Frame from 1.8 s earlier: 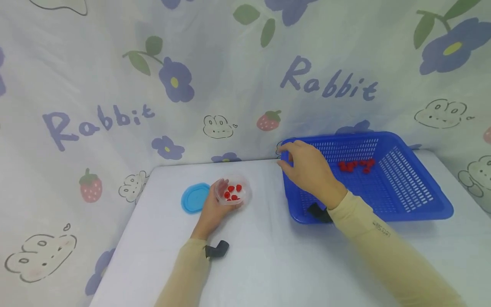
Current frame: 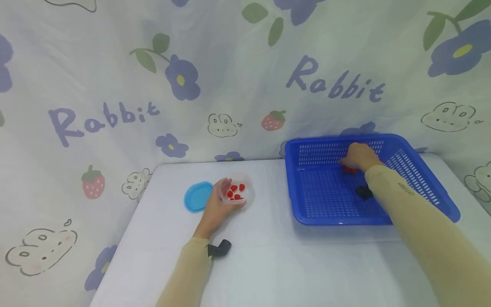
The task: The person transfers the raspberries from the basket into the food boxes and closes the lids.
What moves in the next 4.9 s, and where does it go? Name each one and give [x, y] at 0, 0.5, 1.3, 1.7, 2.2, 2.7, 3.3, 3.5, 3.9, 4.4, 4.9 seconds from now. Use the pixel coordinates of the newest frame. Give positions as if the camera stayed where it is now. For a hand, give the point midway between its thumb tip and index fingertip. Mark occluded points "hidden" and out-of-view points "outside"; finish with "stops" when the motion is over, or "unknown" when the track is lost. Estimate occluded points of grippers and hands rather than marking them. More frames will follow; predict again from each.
red raspberry: hidden hidden hidden hidden [340, 160] [331, 161] [311, 172] [302, 175] [289, 176] [272, 179] [255, 181]
right hand: [338, 165] [339, 167] [342, 166] [339, 166] [334, 162] [322, 165] [302, 176] [293, 179] [279, 181] [261, 184] [245, 183]

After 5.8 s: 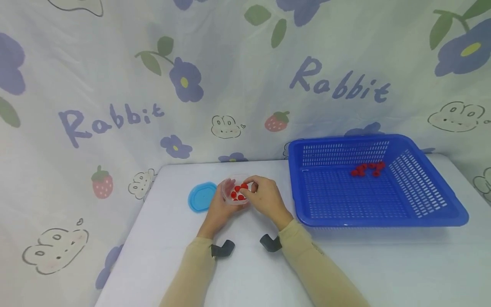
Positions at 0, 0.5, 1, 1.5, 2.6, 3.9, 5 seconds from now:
red raspberry: [244, 187] [243, 189] [243, 190] [246, 191] hidden [249, 196] [249, 196]
right hand: [234, 187] [233, 190] [234, 191] [233, 192] [226, 190] [281, 158] [337, 153]

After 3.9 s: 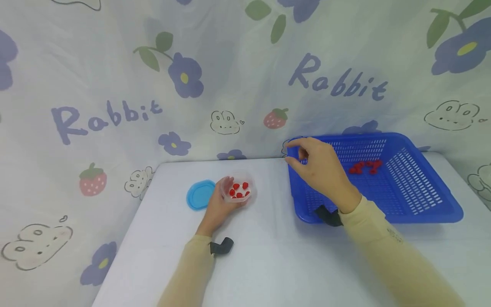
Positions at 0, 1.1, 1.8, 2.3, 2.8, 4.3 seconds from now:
red raspberry: [353, 171] [353, 171] [352, 170] [351, 170] [350, 170] [322, 166]
right hand: [279, 154] [334, 151] [343, 167] [346, 174] [345, 173] [313, 172]

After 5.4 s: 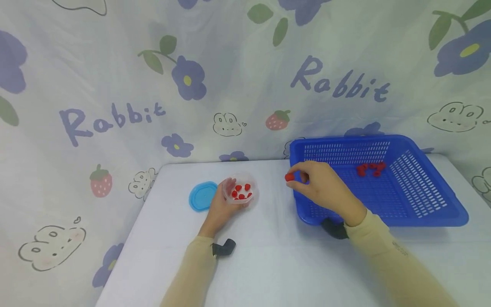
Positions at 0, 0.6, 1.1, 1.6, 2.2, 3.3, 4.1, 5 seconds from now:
red raspberry: [289, 177] [267, 183] [253, 184] [243, 184] [244, 188] stops
right hand: [280, 181] [258, 187] [243, 186] [233, 186] [235, 189] [235, 190] [231, 187] [250, 175]

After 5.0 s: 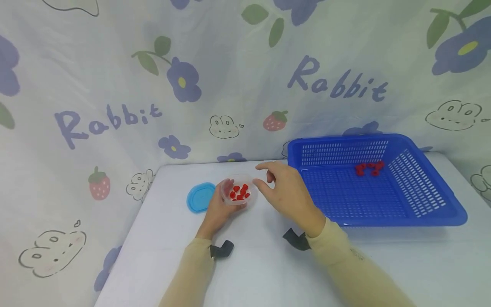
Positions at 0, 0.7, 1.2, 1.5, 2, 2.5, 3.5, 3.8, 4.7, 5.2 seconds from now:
red raspberry: [360, 167] [360, 167] hidden hidden hidden hidden hidden hidden [349, 166] [344, 159]
right hand: [247, 176] [284, 158] [316, 147] [331, 149] [347, 160] [354, 168] [350, 171] [349, 171] [346, 169] [340, 162]

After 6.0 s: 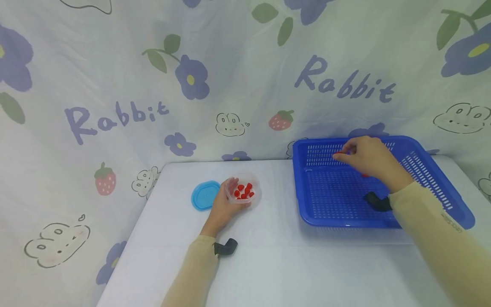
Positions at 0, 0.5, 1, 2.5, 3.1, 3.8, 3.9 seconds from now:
red raspberry: [337, 155] [324, 160] [304, 170] [250, 186] [246, 188] stops
right hand: [331, 156] [316, 164] [296, 173] [243, 188] [237, 189] stops

